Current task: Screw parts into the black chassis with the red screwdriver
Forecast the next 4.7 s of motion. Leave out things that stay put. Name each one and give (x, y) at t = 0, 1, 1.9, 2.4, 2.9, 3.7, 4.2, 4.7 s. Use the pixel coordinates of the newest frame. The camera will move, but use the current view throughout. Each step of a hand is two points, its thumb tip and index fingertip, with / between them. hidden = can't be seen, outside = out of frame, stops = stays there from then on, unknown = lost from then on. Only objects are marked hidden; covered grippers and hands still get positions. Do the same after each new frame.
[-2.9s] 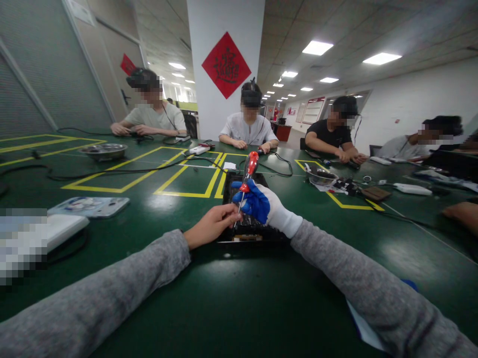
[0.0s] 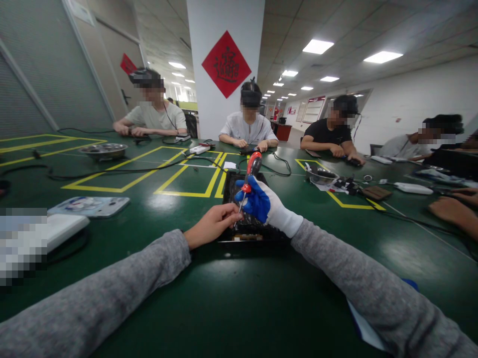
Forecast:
red and black screwdriver: (248, 182) (246, 182) (246, 183) (250, 185) (275, 173) (268, 178) stops
left hand: (241, 216)/(237, 224) (241, 215)/(237, 221) (243, 219)/(241, 224) (243, 220)/(241, 221) (226, 205)/(228, 192) (229, 207)/(232, 202) (232, 208)/(230, 210) (233, 208)/(231, 212)
right hand: (250, 178)/(241, 186) (248, 179)/(240, 185) (246, 182)/(241, 187) (247, 182)/(244, 187) (268, 170)/(267, 170) (265, 175)/(262, 176) stops

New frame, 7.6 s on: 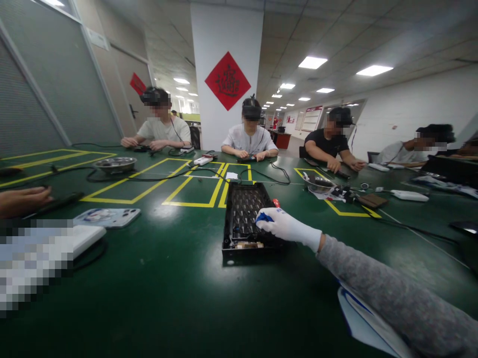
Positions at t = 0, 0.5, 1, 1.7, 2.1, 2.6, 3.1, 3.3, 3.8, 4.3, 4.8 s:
right hand: (261, 223)/(263, 227) (259, 229)/(258, 229) (258, 227)/(254, 228) (258, 212)/(256, 214) (258, 216)/(262, 215) (260, 210)/(262, 215) (257, 216)/(260, 220) (257, 215)/(261, 220) (257, 218)/(258, 221) (256, 221)/(259, 222) (258, 214)/(257, 214)

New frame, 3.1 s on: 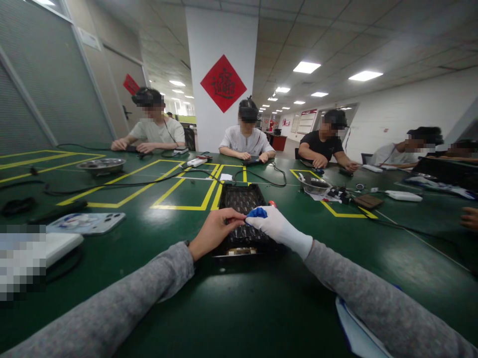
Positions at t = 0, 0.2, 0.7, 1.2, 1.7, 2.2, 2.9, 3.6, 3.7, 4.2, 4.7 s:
red and black screwdriver: (272, 204) (272, 204) (272, 204) (272, 204) (272, 204) (272, 204) (272, 204) (272, 204) (272, 204) (277, 218) (285, 215)
left hand: (244, 223)/(246, 221) (245, 222)/(243, 222) (244, 223)/(242, 225) (244, 221)/(242, 223) (244, 222)/(242, 224) (244, 224)/(243, 226) (240, 218)/(246, 239) (241, 219)/(248, 240) (241, 219)/(248, 239) (243, 219)/(252, 237) (243, 219)/(251, 237)
right hand: (249, 220)/(252, 224) (249, 219)/(254, 224) (249, 222)/(251, 225) (248, 225)/(252, 226) (251, 217)/(249, 218) (250, 221)/(254, 225) (250, 239)/(256, 243) (254, 239)/(253, 239) (253, 238)/(253, 238) (270, 209)/(274, 211) (276, 218)/(287, 215)

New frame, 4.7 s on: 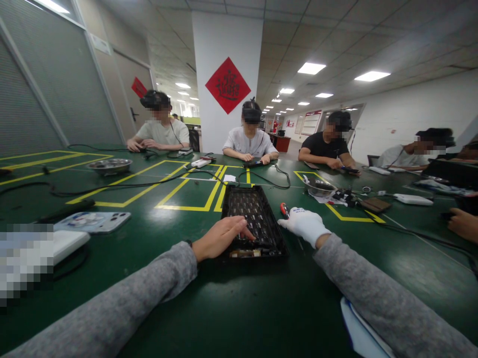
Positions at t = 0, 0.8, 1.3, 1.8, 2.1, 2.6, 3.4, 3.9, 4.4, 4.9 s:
red and black screwdriver: (288, 218) (271, 189) (264, 191) (270, 190) (265, 191) (263, 188) (263, 179) (270, 177) (269, 177) (266, 179)
left hand: (245, 221)/(254, 239) (257, 231)/(254, 232) (255, 234)/(253, 236) (256, 232)/(255, 233) (257, 233)/(257, 238) (255, 232)/(257, 235) (253, 227)/(255, 229) stops
right hand: (279, 220)/(291, 217) (272, 194)/(265, 194) (263, 197)/(258, 198) (271, 196)/(263, 195) (267, 196)/(259, 198) (267, 195)/(259, 198) (269, 194)/(259, 194) stops

